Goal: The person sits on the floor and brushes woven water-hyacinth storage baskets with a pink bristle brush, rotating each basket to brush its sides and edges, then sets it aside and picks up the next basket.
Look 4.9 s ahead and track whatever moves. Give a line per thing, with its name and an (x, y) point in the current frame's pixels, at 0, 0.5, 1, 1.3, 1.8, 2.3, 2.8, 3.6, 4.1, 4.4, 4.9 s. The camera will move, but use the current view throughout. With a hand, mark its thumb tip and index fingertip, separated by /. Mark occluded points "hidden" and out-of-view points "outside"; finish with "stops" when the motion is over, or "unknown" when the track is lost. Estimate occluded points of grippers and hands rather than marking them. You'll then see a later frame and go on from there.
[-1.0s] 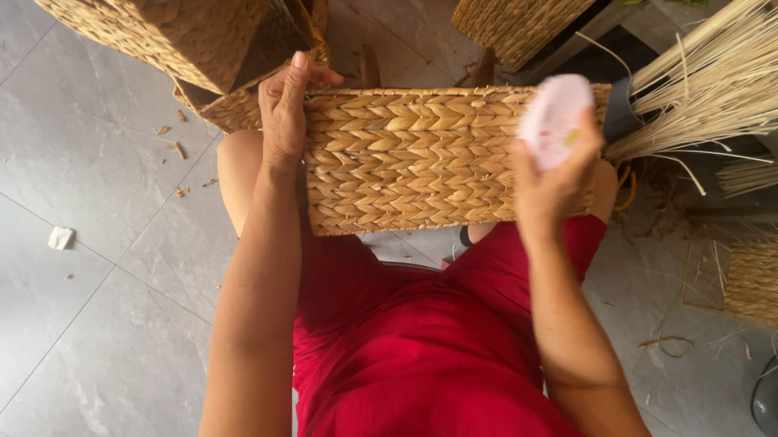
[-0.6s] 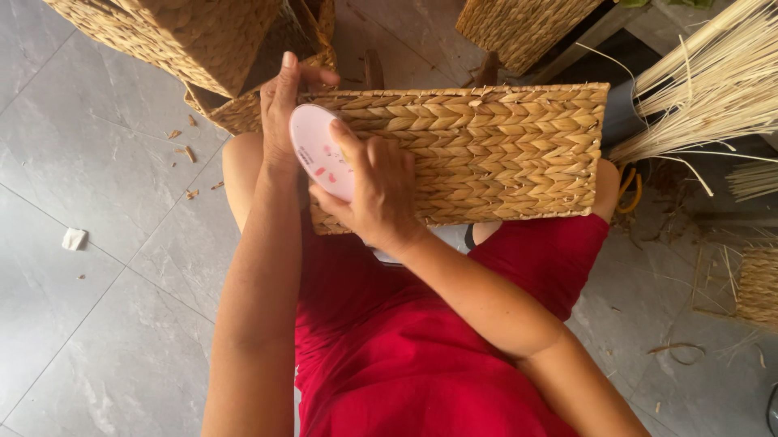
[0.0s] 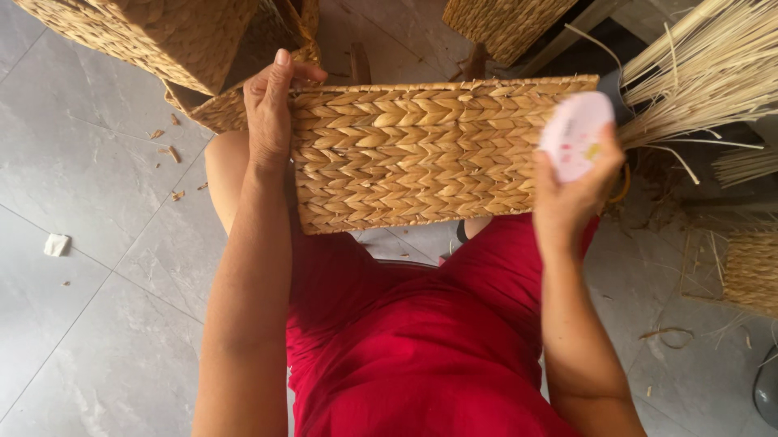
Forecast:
woven rectangular basket: (442, 154) (438, 152) (438, 154) (437, 150) (437, 154) (432, 151) (428, 151) (446, 148) (456, 137) stops
pink oval bristle brush: (575, 136) (354, 182) (546, 171) (345, 217) (595, 151) (600, 160) (596, 163) (601, 153) (603, 142) stops
left hand: (283, 54)/(318, 76) (285, 60)/(310, 78) (289, 62)/(311, 79) (287, 61)/(307, 78) (293, 67)/(310, 84) (422, 86)/(421, 67) (447, 100)/(449, 86) (465, 99)/(453, 92) (464, 88)/(459, 82) stops
right hand: (540, 155)/(602, 129) (358, 210)/(381, 158) (512, 190)/(574, 159) (349, 243)/(365, 190) (559, 171)/(620, 143) (574, 178)/(628, 157) (569, 183)/(624, 161) (581, 171)/(627, 153) (584, 172)/(625, 145) (584, 168)/(625, 143) (585, 164)/(628, 144)

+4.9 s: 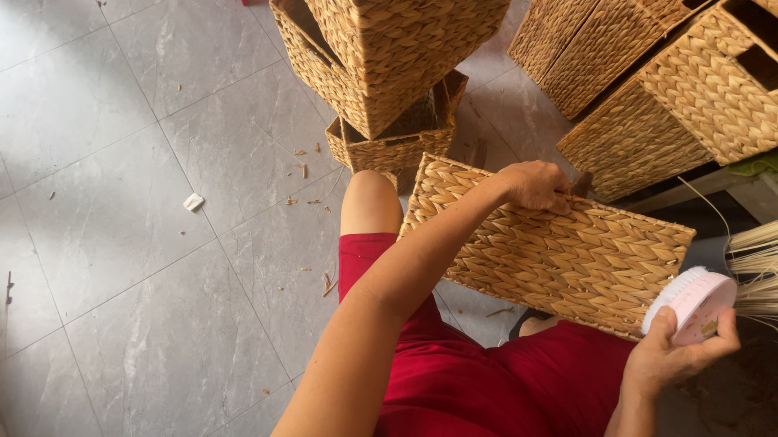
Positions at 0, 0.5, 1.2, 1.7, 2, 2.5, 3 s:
left hand: (566, 212)/(558, 205) (567, 213)/(559, 205) (568, 215)/(558, 208) (567, 214)/(559, 206) (568, 214)/(558, 205) (568, 213)/(560, 205) (522, 187)/(490, 185)

